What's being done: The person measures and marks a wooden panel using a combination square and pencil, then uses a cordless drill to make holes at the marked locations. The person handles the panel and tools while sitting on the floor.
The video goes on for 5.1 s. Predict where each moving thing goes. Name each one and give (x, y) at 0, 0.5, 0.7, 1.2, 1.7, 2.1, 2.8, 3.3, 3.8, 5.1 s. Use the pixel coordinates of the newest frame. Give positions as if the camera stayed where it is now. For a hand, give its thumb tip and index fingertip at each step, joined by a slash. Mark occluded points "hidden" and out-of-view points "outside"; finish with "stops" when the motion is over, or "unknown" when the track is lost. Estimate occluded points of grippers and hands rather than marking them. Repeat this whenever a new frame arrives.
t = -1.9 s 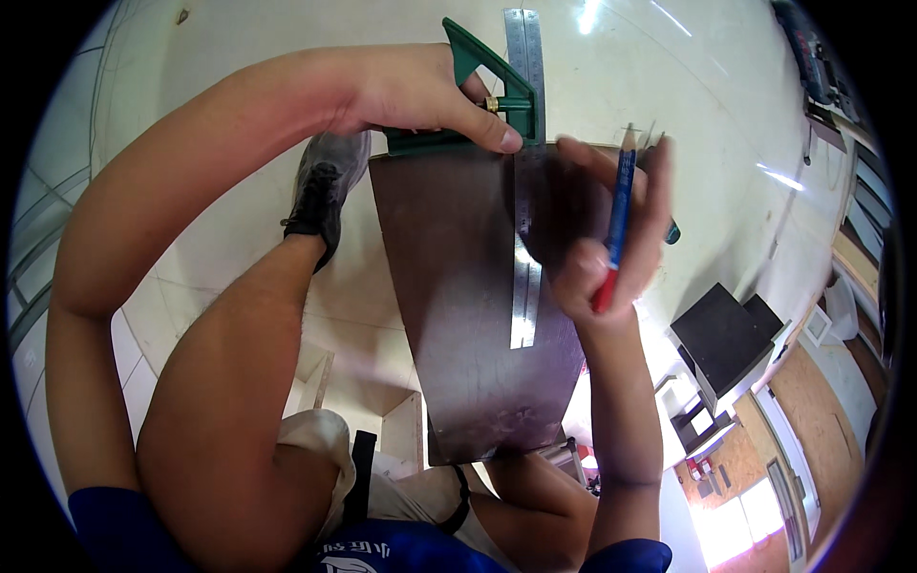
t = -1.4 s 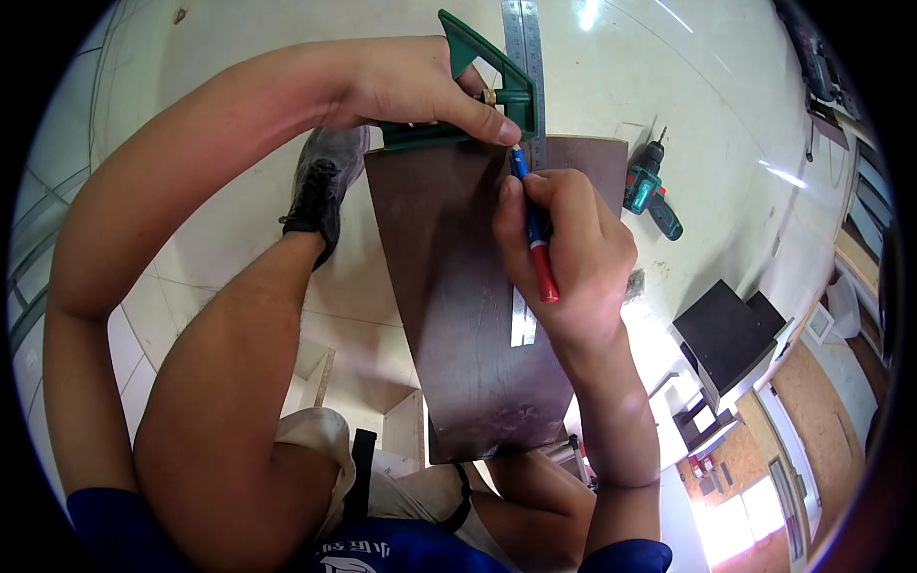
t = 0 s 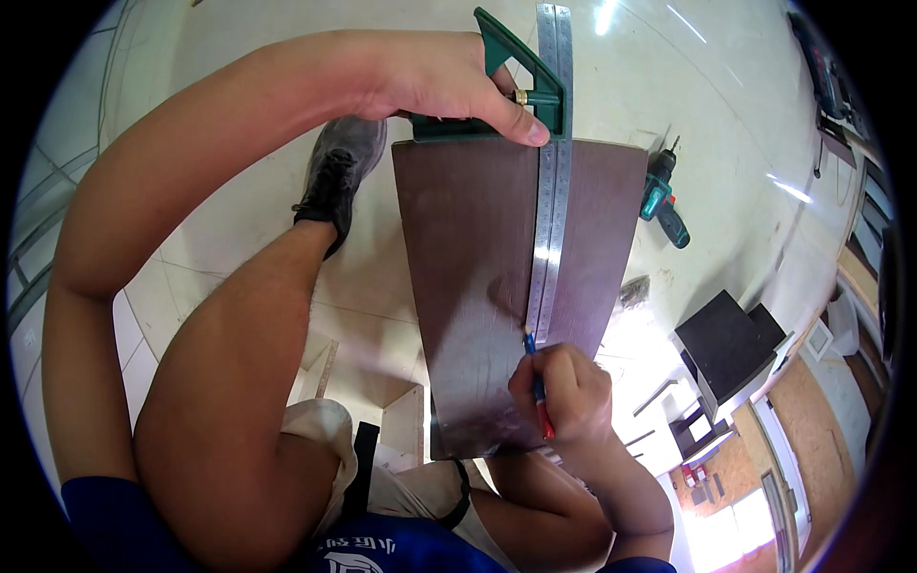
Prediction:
combination square with green head and steel rule: (549, 135) (549, 134) (550, 131) (548, 138) (525, 138) (520, 138) (535, 134) (544, 135) stops
red and blue pencil: (539, 387) (557, 243) (560, 225) (535, 417) (588, 346) (574, 372) (529, 263) (521, 358) (530, 228) (646, 382)
left hand: (547, 153)/(519, 140) (550, 152)/(520, 146) (547, 150)/(518, 145) (536, 148)/(516, 139) (518, 138)/(490, 131) (511, 131)/(486, 124) (529, 143)/(502, 135) (538, 146)/(506, 140) (544, 150)/(516, 141) (543, 138)/(529, 127)
right hand: (537, 370)/(542, 376) (542, 212)/(564, 232) (544, 194)/(566, 215) (519, 426)/(525, 415) (546, 343)/(591, 320) (542, 394)/(577, 342) (515, 269)/(543, 275) (509, 363)/(528, 364) (512, 225)/(546, 239) (624, 394)/(634, 367)

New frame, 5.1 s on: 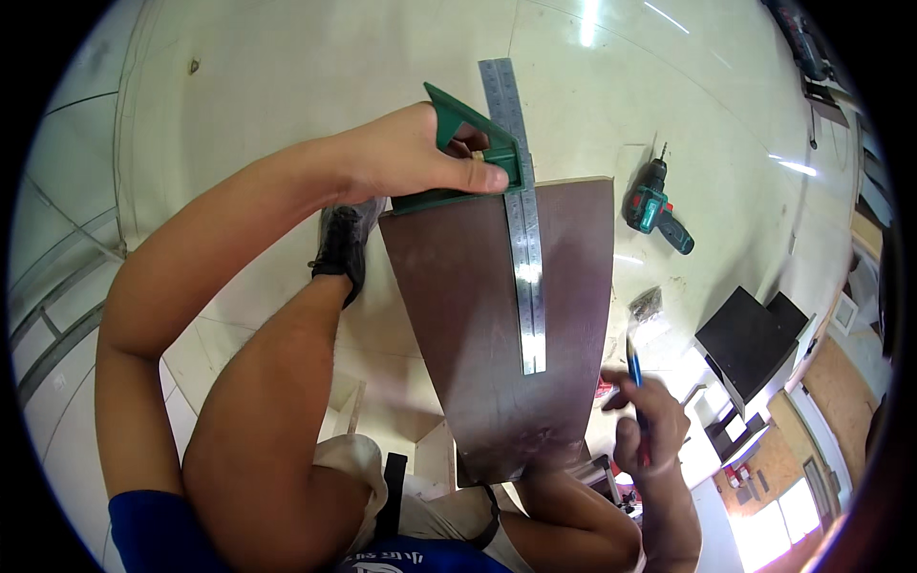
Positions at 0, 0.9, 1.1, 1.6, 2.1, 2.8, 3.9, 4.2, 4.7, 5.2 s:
combination square with green head and steel rule: (514, 183) hidden hidden (129, 422) (225, 409) hidden (533, 513) (376, 323) (406, 239) (414, 226)
red and blue pencil: (638, 398) outside outside outside outside outside (735, 478) (585, 290) (603, 318) (587, 322)
right hand: (617, 411)/(624, 385) outside/(627, 571) outside outside outside outside (772, 458)/(747, 444) (573, 261)/(537, 259) (593, 302)/(613, 291) (582, 306)/(595, 297)

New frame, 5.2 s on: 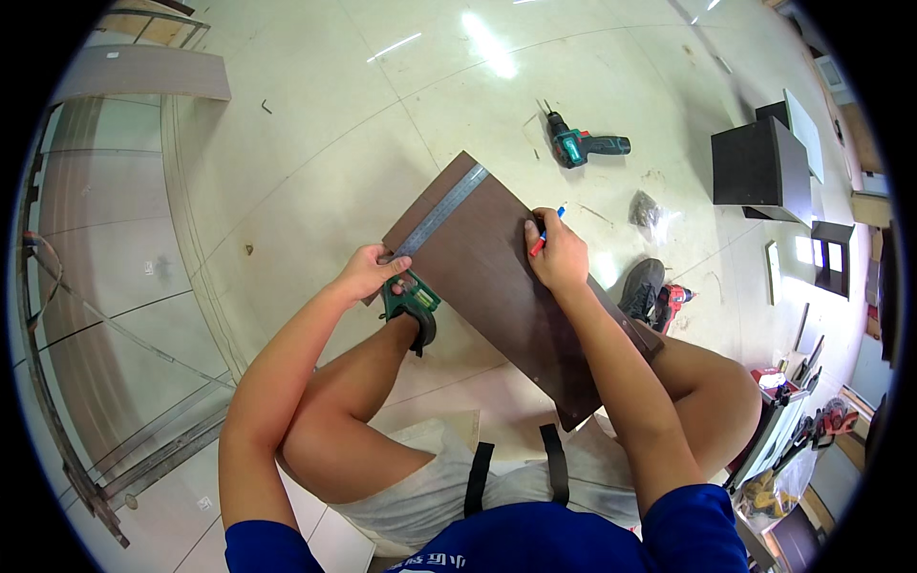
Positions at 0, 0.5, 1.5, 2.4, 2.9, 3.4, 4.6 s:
red and blue pencil: (546, 233) (547, 233) (497, 249) (521, 212) (525, 205) (517, 211) (531, 195)
left hand: (410, 259)/(403, 259) (413, 261)/(404, 261) (426, 270)/(413, 267) stops
right hand: (530, 225)/(539, 217) (530, 227)/(540, 216) (485, 243)/(492, 235) (509, 198)/(515, 209) (514, 189)/(518, 199) (505, 196)/(510, 208) (519, 182)/(522, 194)

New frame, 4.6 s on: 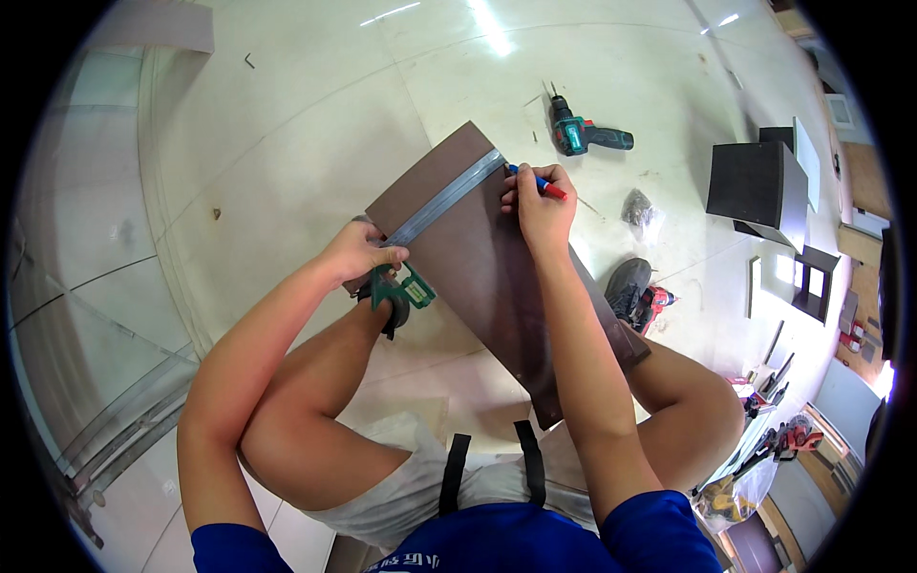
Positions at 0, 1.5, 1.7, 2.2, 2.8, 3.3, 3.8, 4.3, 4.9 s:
red and blue pencil: (534, 180) (429, 264) (431, 271) (502, 206) (430, 259) (566, 165) (428, 264) (644, 169) (433, 283)
left hand: (408, 253)/(394, 249) (404, 232)/(393, 196) stops
right hand: (524, 165)/(525, 179) (421, 266)/(430, 259) (418, 272)/(428, 263) (487, 201)/(494, 202) (416, 253)/(426, 253) (554, 154)/(552, 169) (413, 266)/(422, 261) (640, 154)/(634, 151) (423, 284)/(427, 272)

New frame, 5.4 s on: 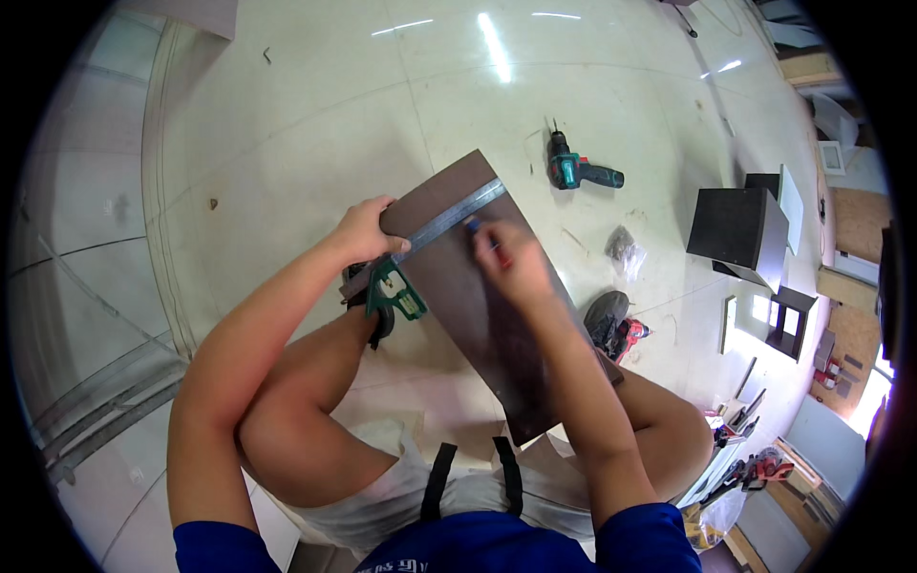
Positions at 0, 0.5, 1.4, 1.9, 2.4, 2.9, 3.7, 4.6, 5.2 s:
combination square with green head and steel rule: (418, 242) (416, 241) (363, 301) (325, 299) (308, 183) (316, 183) (345, 202) (348, 198) (349, 196)
red and blue pencil: (490, 242) (573, 242) (447, 268) (452, 328) (397, 255) (504, 206) (500, 214) stops
left hand: (403, 245)/(397, 208) (403, 241)/(381, 217) (354, 295)/(361, 292) (314, 321)/(325, 321) (305, 248)/(305, 231) (342, 212)/(353, 210) (368, 228)/(363, 207) stops
right hand: (483, 237)/(487, 232) (566, 233)/(563, 221) (418, 304)/(416, 266) (421, 363)/(414, 332) (364, 289)/(373, 294) (468, 222)/(464, 209) (476, 229)/(463, 221) stops

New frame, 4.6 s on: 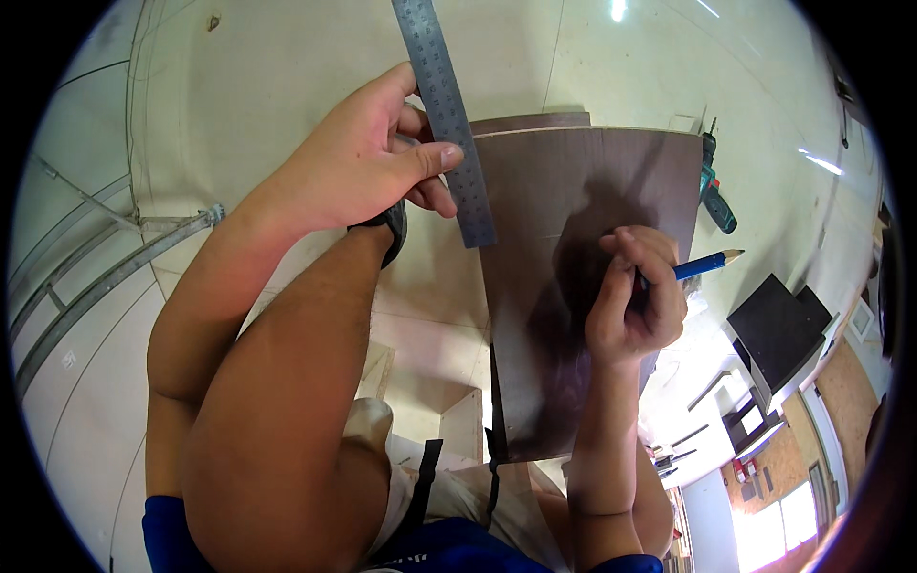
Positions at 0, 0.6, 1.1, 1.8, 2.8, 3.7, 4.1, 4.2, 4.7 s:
combination square with green head and steel rule: (433, 72) (437, 67) (439, 68) (438, 67) outside (703, 529) (699, 544) (698, 543) outside
red and blue pencil: (685, 271) (684, 272) (686, 273) (684, 270) outside hidden hidden hidden outside
left hand: (458, 148)/(461, 93) (463, 145)/(462, 105) (463, 147)/(464, 104) (459, 148)/(464, 101) outside (282, 457)/(302, 437) (265, 465)/(266, 453) (284, 481)/(273, 481) outside/(332, 569)
right hand: (626, 256)/(624, 237) (626, 253)/(624, 237) (632, 257)/(624, 235) (624, 252)/(622, 237) outside/(622, 562) (693, 540)/(691, 530) (690, 550)/(692, 539) (689, 550)/(692, 538) outside

